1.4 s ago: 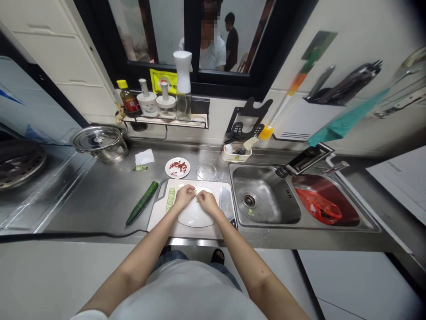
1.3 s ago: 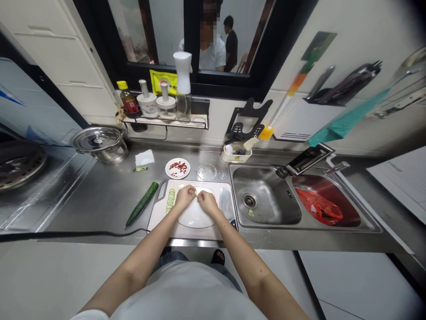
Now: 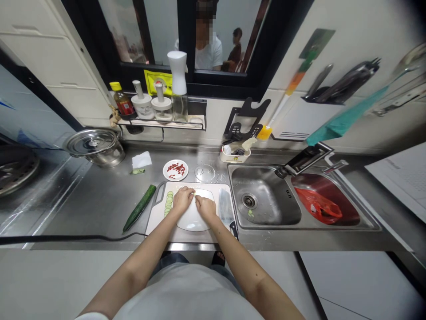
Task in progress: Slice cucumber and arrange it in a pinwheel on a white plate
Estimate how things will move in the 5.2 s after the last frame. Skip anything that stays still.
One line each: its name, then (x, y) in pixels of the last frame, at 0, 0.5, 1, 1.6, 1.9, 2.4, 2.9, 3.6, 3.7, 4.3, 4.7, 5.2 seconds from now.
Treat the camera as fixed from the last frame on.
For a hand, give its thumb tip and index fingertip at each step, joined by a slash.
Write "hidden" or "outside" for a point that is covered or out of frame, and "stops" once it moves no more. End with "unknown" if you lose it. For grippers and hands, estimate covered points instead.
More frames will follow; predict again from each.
thin cucumber slice: hidden hidden hidden (168, 216) (168, 216) (167, 215) (166, 214) (184, 207) (185, 207) (190, 204) stops
left hand: (192, 193)/(194, 192) (193, 194)/(195, 193) (190, 189)/(192, 187) (167, 187)/(166, 187) (166, 208)/(162, 210) (166, 216)/(163, 216) (163, 216)/(165, 211) (183, 207)/(182, 203) (186, 207)/(184, 202) (189, 202)/(190, 199) (191, 205)/(189, 196) (192, 205)/(191, 197)
right hand: (197, 199)/(196, 198) (197, 199)/(195, 198) (199, 198)/(197, 195) (208, 209)/(205, 210) (206, 214)/(202, 214) (203, 216)/(200, 216) (203, 215)/(200, 216) (189, 205)/(186, 202) (188, 205)/(186, 205) (193, 203)/(192, 205) stops

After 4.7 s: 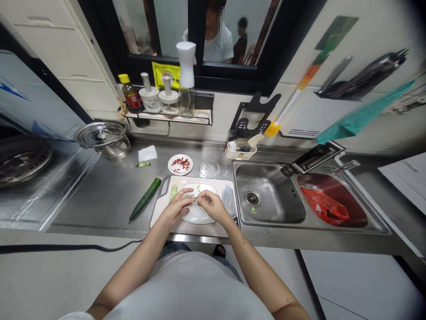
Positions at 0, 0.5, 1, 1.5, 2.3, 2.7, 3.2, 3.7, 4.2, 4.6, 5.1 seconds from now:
thin cucumber slice: (196, 199) (196, 197) (199, 194) stops
right hand: (198, 198)/(197, 200) (199, 199)/(197, 201) (204, 193)/(202, 194) (204, 190)/(203, 190) (204, 188)/(203, 189) (205, 188)/(203, 188) (205, 190)/(204, 190) stops

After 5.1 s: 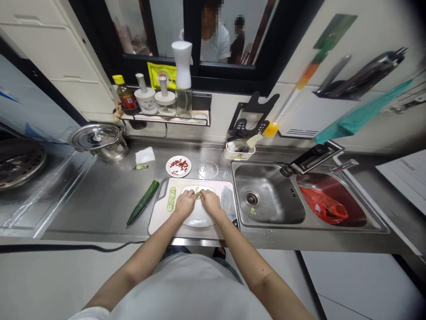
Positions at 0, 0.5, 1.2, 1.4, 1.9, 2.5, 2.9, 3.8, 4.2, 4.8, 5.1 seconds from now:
thin cucumber slice: (170, 208) (170, 208) (170, 208) (170, 208) (170, 208) (170, 208) (170, 207) (187, 202) (191, 202) (194, 203) (195, 201)
left hand: (194, 198)/(199, 195) (193, 197)/(198, 192) (193, 199)/(198, 195) (189, 200)/(194, 196) (172, 210)/(173, 206) (166, 210)/(164, 206) (169, 209)/(166, 208) (186, 199)/(183, 198) (190, 201)/(186, 197) (193, 199)/(192, 192) (195, 201)/(192, 191)
right hand: (202, 193)/(201, 194) (203, 194)/(201, 194) (203, 195)/(200, 194) (204, 197)/(201, 197) (207, 211)/(203, 212) (206, 215)/(202, 216) (206, 216)/(202, 217) (198, 201)/(196, 198) (195, 199)/(193, 202) (198, 203)/(194, 203) (199, 204)/(195, 203)

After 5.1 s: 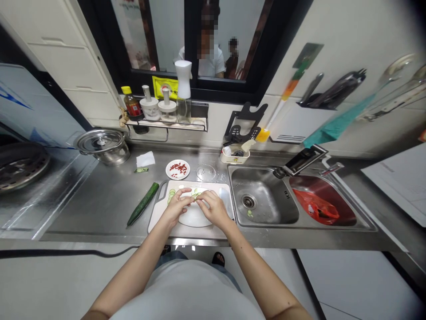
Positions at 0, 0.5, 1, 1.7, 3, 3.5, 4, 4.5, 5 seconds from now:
thin cucumber slice: (194, 197) (196, 196) (201, 200) (206, 207) (206, 205) stops
left hand: (195, 198)/(192, 189) (197, 197)/(191, 189) (202, 199)/(200, 194) (207, 207)/(204, 202) (204, 204)/(206, 202) stops
right hand: (198, 201)/(195, 201) (198, 200)/(196, 201) (205, 202)/(203, 204) (210, 210)/(208, 211) (209, 211)/(208, 210) (209, 209)/(208, 208) stops

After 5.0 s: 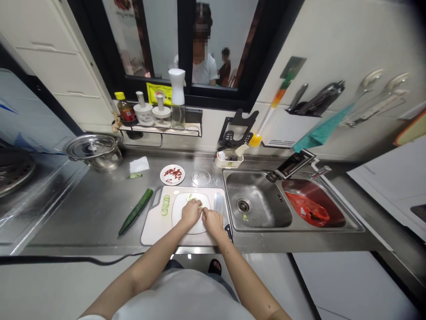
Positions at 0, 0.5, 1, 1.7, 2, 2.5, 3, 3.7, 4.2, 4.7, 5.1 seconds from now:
thin cucumber slice: (164, 212) (164, 212) (164, 212) (164, 210) (169, 208) (180, 209) (187, 204) (191, 202) (190, 202) (193, 203) (198, 204)
left hand: (200, 207)/(201, 205) (190, 213)/(192, 211) (160, 216)/(159, 212) (162, 211)/(162, 211) (169, 205)/(167, 206) (180, 207)/(178, 204) (184, 200)/(186, 203) unknown
right hand: (205, 213)/(204, 212) (205, 212)/(204, 212) (207, 217)/(204, 216) (207, 220)/(204, 218) (201, 215)/(198, 214) (185, 205)/(183, 202) (191, 200)/(189, 201) (194, 201)/(193, 203) (195, 202)/(194, 206) (198, 203)/(196, 207) (200, 202)/(199, 204)

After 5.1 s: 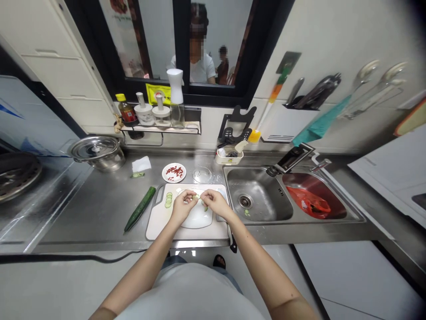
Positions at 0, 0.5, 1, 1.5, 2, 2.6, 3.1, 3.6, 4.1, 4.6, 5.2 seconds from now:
left hand: (198, 198)/(196, 195) (200, 202)/(199, 201) (200, 205)/(201, 205) (200, 204)/(201, 205) (201, 204)/(202, 203) (201, 210)/(205, 207) (201, 210)/(205, 207) (201, 210)/(204, 208) (201, 210)/(204, 207) (201, 208)/(204, 207) (184, 211)/(186, 207)
right hand: (202, 197)/(201, 199) (207, 199)/(206, 201) (208, 202)/(207, 203) (207, 202)/(207, 204) (206, 202)/(207, 203) (208, 202)/(208, 202) (209, 203)/(211, 203) (210, 202)/(211, 203) (210, 203)/(211, 203) (213, 201)/(213, 202) (211, 208)/(209, 209)

